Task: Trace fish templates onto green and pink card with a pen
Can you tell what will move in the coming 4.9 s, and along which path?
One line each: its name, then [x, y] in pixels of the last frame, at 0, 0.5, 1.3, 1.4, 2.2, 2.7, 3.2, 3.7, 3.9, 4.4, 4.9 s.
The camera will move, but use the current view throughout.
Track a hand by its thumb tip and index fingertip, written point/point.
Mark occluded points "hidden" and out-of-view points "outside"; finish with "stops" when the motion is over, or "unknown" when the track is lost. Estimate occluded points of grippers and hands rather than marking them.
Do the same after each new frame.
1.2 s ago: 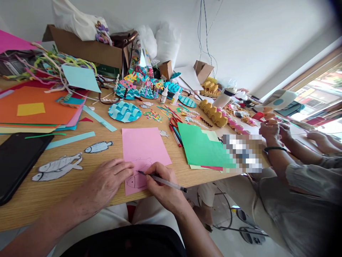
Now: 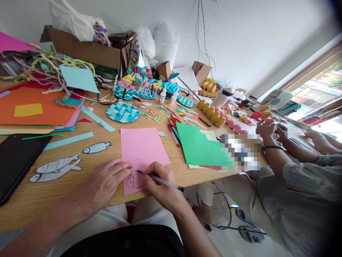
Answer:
clear pen with black ends: [161, 181] [162, 181] [163, 180] [163, 180] [164, 180] [160, 169] [158, 171] stops
right hand: [148, 177]/[144, 177] [149, 177]/[146, 178] [150, 178]/[147, 179] [150, 177]/[147, 178] [150, 177]/[148, 178] [147, 166]/[144, 166] [145, 166]/[141, 166] stops

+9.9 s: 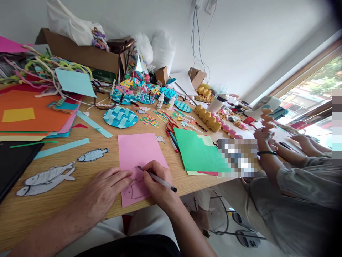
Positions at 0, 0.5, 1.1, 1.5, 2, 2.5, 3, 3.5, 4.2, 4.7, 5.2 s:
clear pen with black ends: [157, 178] [158, 178] [157, 178] [159, 178] [161, 178] [173, 189] [155, 186] [152, 187] [151, 187] [151, 187] [156, 191]
left hand: [113, 184]/[134, 180] [112, 184]/[134, 180] [113, 184]/[134, 180] [112, 183]/[134, 180] [112, 184]/[134, 181] [98, 186]/[120, 183] [95, 192]/[126, 186] [99, 193]/[126, 188] [103, 192]/[128, 187] [101, 193]/[128, 187] [100, 192]/[127, 187]
right hand: [145, 173]/[141, 173] [146, 173]/[142, 173] [146, 173]/[142, 173] [147, 173]/[143, 173] [148, 172]/[144, 171] [156, 178]/[152, 177] [141, 180]/[138, 180] [140, 181]/[136, 183] [139, 180]/[135, 182] [138, 180]/[135, 182] [144, 187]/[140, 189]

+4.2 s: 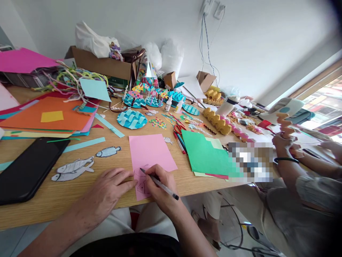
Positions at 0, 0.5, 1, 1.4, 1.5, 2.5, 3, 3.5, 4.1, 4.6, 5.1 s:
clear pen with black ends: [159, 183] [159, 183] [163, 187] [169, 175] [167, 173] [160, 174] stops
right hand: [148, 176]/[145, 177] [148, 176]/[144, 177] [152, 182]/[149, 184] [152, 171]/[149, 172] [152, 169]/[148, 171] [148, 171]/[145, 173] [150, 175]/[148, 178] [147, 171]/[144, 173] [150, 176]/[148, 179] [150, 177]/[147, 180] [148, 172]/[144, 173]

